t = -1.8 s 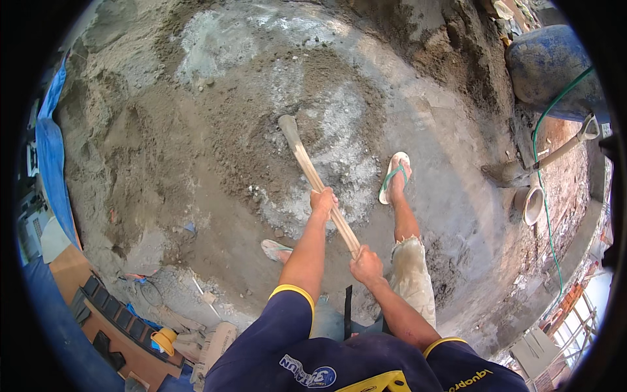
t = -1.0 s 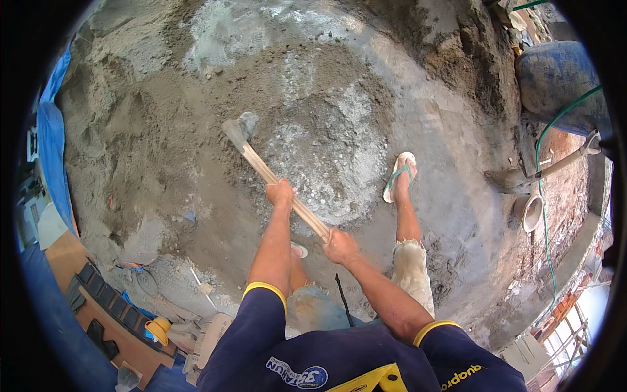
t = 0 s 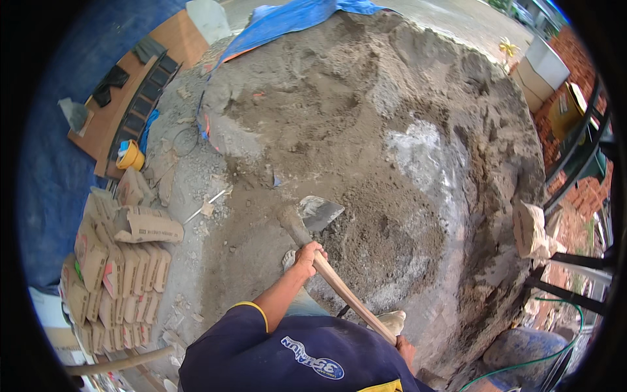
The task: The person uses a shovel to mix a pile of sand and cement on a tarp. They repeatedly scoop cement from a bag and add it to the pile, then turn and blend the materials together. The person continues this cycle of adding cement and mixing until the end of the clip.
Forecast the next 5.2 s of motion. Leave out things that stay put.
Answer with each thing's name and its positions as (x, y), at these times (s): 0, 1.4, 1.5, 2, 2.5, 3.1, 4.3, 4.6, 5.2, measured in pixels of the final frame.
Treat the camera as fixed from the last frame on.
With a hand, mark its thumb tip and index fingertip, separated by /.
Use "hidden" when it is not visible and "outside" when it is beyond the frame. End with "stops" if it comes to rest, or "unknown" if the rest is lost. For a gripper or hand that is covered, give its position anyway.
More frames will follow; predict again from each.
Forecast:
wooden-handled hoe: (325, 269) (140, 270) (133, 256) (121, 224) (134, 223) (151, 227) (146, 233) (146, 233) (142, 227)
left hand: (320, 245)/(320, 247) (127, 262)/(129, 263) (118, 249)/(119, 250) (114, 219)/(116, 220) (124, 223)/(126, 226) (146, 230)/(148, 234) (145, 230)/(149, 231) (146, 230)/(149, 232) (149, 222)/(151, 225)
right hand: (392, 344)/(398, 343) (199, 273)/(202, 270) (184, 257)/(188, 253) (148, 223)/(151, 220) (162, 200)/(163, 199) (161, 214)/(164, 213) (145, 228)/(150, 226) (143, 232)/(149, 231) (129, 232)/(135, 227)

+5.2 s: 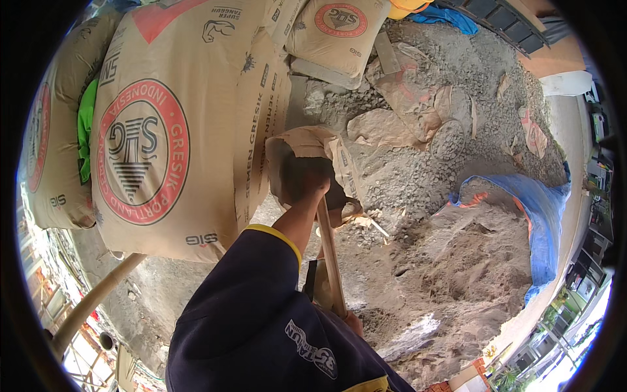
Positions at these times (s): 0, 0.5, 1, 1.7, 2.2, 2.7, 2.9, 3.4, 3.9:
wooden-handled hoe: (326, 235) (329, 233) (324, 217) (337, 214) (298, 249) (344, 387) outside outside (390, 391)
left hand: (325, 177)/(321, 176) (313, 169)/(312, 172) (308, 176)/(305, 173) (344, 228)/(348, 218) (322, 230)/(329, 226) (413, 387)/outside outside outside outside/(388, 391)
right hand: (332, 318)/(344, 318) (361, 329)/(375, 324) (367, 319)/(372, 308) (467, 341)/(463, 341) (360, 380)/(356, 384) (299, 368)/(292, 370) (276, 369)/(269, 370) (254, 381)/(249, 379) (246, 373)/(244, 371)

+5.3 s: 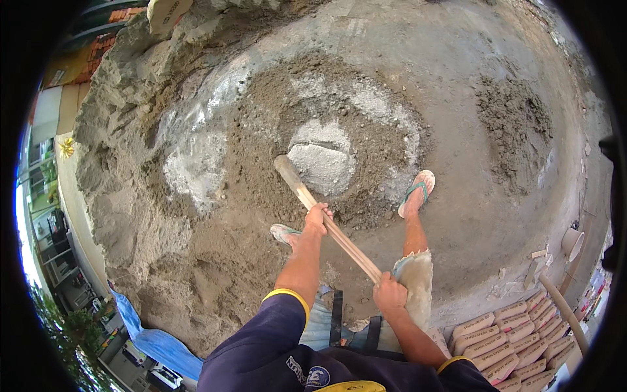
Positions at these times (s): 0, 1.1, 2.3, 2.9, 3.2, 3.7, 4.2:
wooden-handled hoe: (321, 216) (286, 194) (351, 206) (245, 173) (314, 201) (245, 177) (313, 213)
left hand: (324, 201)/(324, 203) (301, 192)/(298, 193) (356, 187)/(348, 191) (261, 167)/(257, 169) (312, 185)/(305, 189) (257, 168)/(250, 170) (327, 220)/(320, 222)
right hand: (376, 287)/(385, 280) (362, 274)/(368, 266) (345, 287)/(352, 287) (333, 266)/(340, 257) (350, 275)/(357, 269) (340, 244)/(346, 234) (361, 295)/(368, 287)

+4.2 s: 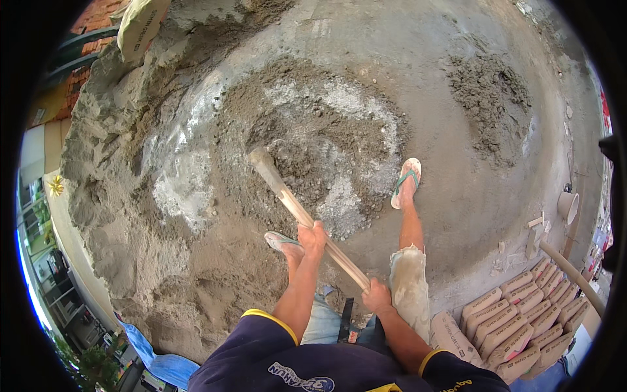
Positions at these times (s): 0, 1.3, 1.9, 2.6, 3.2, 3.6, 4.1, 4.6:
wooden-handled hoe: (302, 216) (292, 212) (182, 146) (206, 221) (303, 212) (339, 218) (305, 67) (326, 207)
left hand: (316, 220)/(309, 223) (263, 173)/(264, 176) (197, 134)/(193, 140) (256, 228)/(251, 230) (308, 206)/(310, 208) (340, 207)/(338, 206) (326, 73)/(321, 76) (337, 227)/(335, 230)
right hand: (361, 289)/(367, 279) (397, 297)/(402, 280) (299, 206)/(302, 194) (321, 268)/(326, 255) (356, 256)/(357, 247) (433, 263)/(436, 254) (359, 187)/(367, 178) (341, 307)/(351, 300)

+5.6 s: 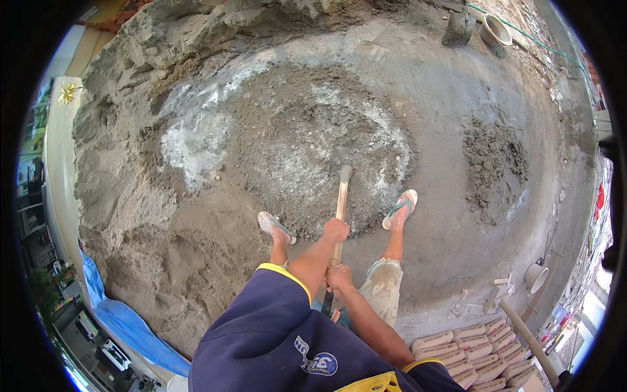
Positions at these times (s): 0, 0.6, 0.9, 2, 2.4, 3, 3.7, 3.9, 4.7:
wooden-handled hoe: (340, 218) (309, 220) (214, 157) (318, 183) (337, 165) (307, 204) (338, 283) (328, 303) (413, 372)
left hand: (345, 232)/(339, 231) (290, 176)/(290, 178) (189, 120)/(189, 122) (337, 196)/(336, 199) (342, 170)/(342, 176) (266, 157)/(263, 161) (314, 223)/(315, 227) (313, 242)/(314, 246) (442, 351)/(441, 352)
right hand: (323, 271)/(323, 278) (379, 312)/(387, 299) (318, 232)/(325, 219) (360, 267)/(368, 259) (350, 238)/(357, 232) (381, 266)/(383, 258) (379, 344)/(383, 338) (366, 359)/(371, 354) outside

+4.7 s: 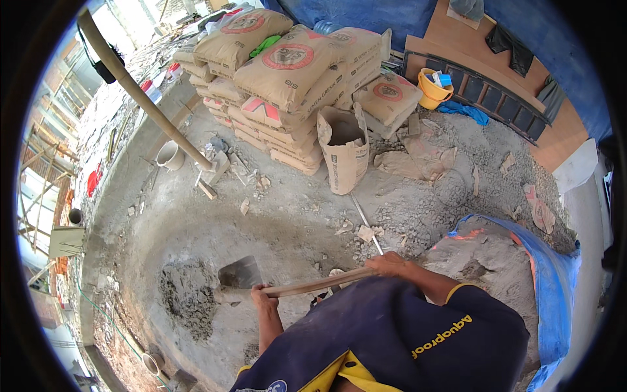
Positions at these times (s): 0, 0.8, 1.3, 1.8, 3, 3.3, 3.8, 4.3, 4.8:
wooden-handled hoe: (294, 288) (340, 159) (347, 160) (349, 163) (335, 180) (341, 169) (349, 151) (350, 100) (350, 85)
left hand: (259, 285)/(260, 287) (341, 130)/(338, 132) (349, 144)/(345, 148) (345, 149)/(339, 150) (338, 175)/(338, 173) (352, 158)/(351, 156) (351, 154)/(351, 157) (355, 121)/(358, 117) (352, 86)/(353, 83)
right hand: (371, 276)/(369, 267) (357, 236)/(367, 230) (374, 227)/(380, 224) (374, 213)/(379, 210) (333, 187)/(339, 192) (334, 182)/(340, 190) (345, 149)/(354, 161) (351, 86)/(351, 96) (394, 148)/(392, 156)

